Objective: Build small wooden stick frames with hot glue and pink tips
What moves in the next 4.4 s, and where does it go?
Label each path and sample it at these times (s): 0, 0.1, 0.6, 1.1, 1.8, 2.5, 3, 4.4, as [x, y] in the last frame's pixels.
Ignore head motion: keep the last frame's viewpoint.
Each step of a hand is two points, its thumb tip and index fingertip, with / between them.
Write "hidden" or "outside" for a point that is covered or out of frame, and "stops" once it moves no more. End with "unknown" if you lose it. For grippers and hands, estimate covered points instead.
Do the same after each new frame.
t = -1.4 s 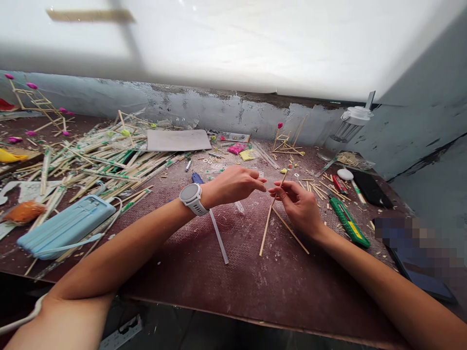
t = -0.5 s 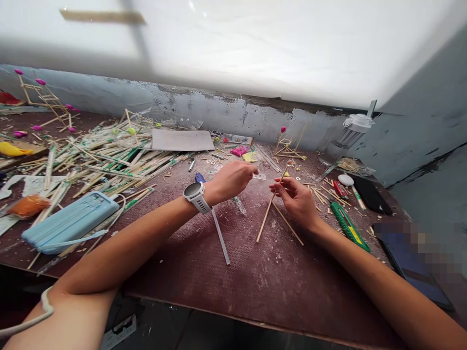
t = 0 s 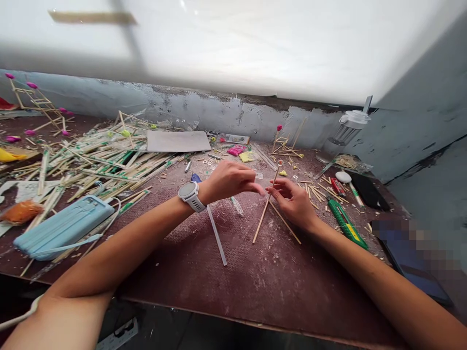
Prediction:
left hand: [265, 194]/[245, 188] [261, 208]/[243, 192] [264, 218]/[247, 195] [276, 223]/[284, 223] [276, 257]/[256, 225] [278, 210]/[260, 213] [278, 217]/[249, 210] [271, 221]/[244, 206]
right hand: [267, 189]/[269, 185] [267, 190]/[268, 185] [267, 189]/[270, 184] [284, 183]/[284, 178] [301, 178]/[301, 180] [279, 214]/[277, 209] [270, 224]/[279, 223] [271, 225]/[277, 222]

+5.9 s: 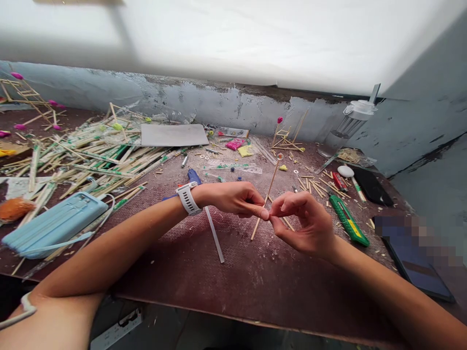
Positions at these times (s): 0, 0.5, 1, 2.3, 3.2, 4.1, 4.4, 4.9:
small yellow clay lump: [283, 167] [283, 167] [283, 167] [282, 166] hidden [275, 208] [298, 182] [296, 185]
left hand: [274, 224]/[245, 218] [274, 216]/[248, 219] [277, 214]/[248, 219] [255, 218]/[240, 212] [276, 209]/[273, 206] [282, 214]/[258, 215] [241, 148]/[234, 151] [236, 152]/[234, 145]
right hand: [272, 221]/[285, 218] [273, 221]/[290, 221] [272, 221]/[290, 222] [284, 172]/[281, 167] [272, 209]/[271, 205] [281, 211]/[273, 205] [299, 187]/[295, 182] [294, 188]/[294, 186]

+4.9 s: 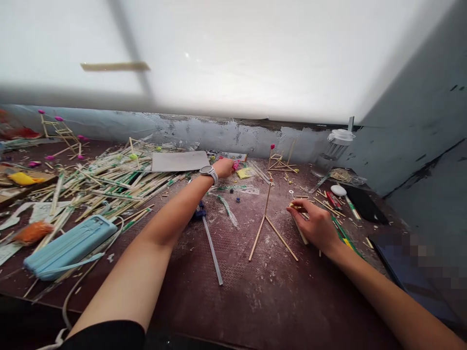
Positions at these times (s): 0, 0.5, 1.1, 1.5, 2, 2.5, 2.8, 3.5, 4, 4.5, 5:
pink clay packet: [235, 166] [235, 171] [231, 153] [265, 205] [262, 223] [257, 224] [257, 226] [257, 235] [255, 224] [252, 230] [252, 233]
small yellow clay lump: [291, 205] [291, 193] [287, 192] stops
left hand: [237, 175]/[235, 169] [237, 176]/[236, 170] [227, 156]/[231, 153] [263, 208]/[255, 209] [260, 229]/[262, 216] [257, 229]/[258, 232] [252, 229]/[263, 228] [257, 236]/[261, 237] [253, 227]/[257, 223] [260, 235]/[265, 227] [262, 239]/[259, 242]
right hand: [290, 208]/[290, 206] [291, 199]/[290, 198] [293, 186]/[292, 186] [275, 229]/[282, 207] [278, 231]/[277, 226] [269, 240]/[267, 229] [278, 231]/[264, 231] [263, 242]/[258, 239] [267, 236]/[268, 231] [266, 239]/[263, 229] [268, 241]/[260, 233]

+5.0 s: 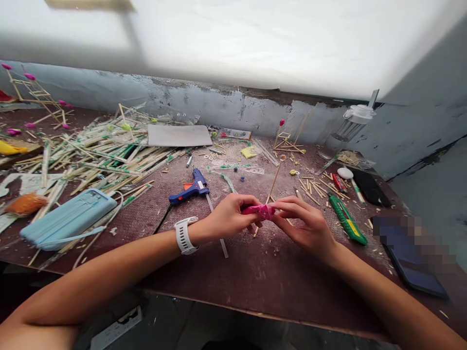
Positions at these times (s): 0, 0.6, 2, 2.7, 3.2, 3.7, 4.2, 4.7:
left hand: [269, 217]/[264, 220] [270, 224]/[271, 210] [271, 209]/[267, 209] [276, 217]/[264, 211] [274, 217]/[266, 210] [277, 218]/[264, 215] [276, 221]/[268, 217] [275, 218]/[269, 215]

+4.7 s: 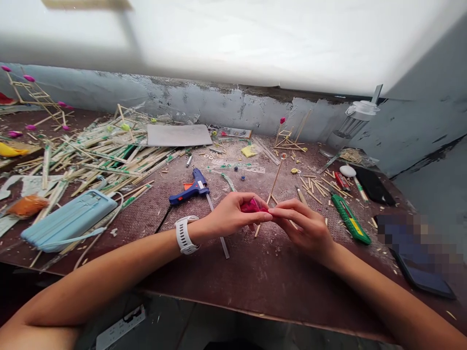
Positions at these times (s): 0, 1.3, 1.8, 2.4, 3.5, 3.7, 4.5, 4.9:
pink clay packet: [251, 206] [245, 166] [238, 142] stops
small pink clay piece: hidden [316, 171] [307, 176] [301, 201] [275, 175] hidden hidden hidden
left hand: [276, 217]/[270, 215] [254, 173]/[249, 155] [244, 140]/[238, 123] [319, 211]/[311, 216] [281, 177]/[277, 180] [285, 178]/[273, 191] [286, 191]/[270, 200] [281, 185]/[274, 184]
right hand: [276, 219]/[266, 212] [319, 172]/[318, 168] [303, 182]/[307, 174] [292, 206]/[299, 202] [276, 213]/[288, 192] [276, 213]/[287, 193] [278, 211]/[288, 193] [279, 210]/[287, 193]

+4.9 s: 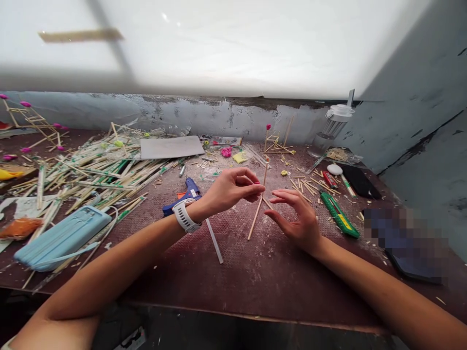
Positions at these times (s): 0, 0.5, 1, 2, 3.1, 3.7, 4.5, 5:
small pink clay piece: hidden hidden hidden [265, 161] [274, 148] [273, 152] [273, 141] [270, 153]
left hand: [266, 188]/[261, 187] [257, 179]/[260, 172] [262, 177]/[257, 185] [265, 165]/[263, 156] [278, 152]/[273, 148] [276, 156]/[270, 148] [278, 148]/[273, 142] [275, 156]/[270, 153]
right hand: [267, 212]/[272, 195] [268, 211]/[272, 195] [268, 211]/[273, 194] [281, 191]/[283, 181] [272, 155]/[273, 150] [273, 155]/[277, 153] [273, 157]/[274, 142] [271, 155]/[272, 154]

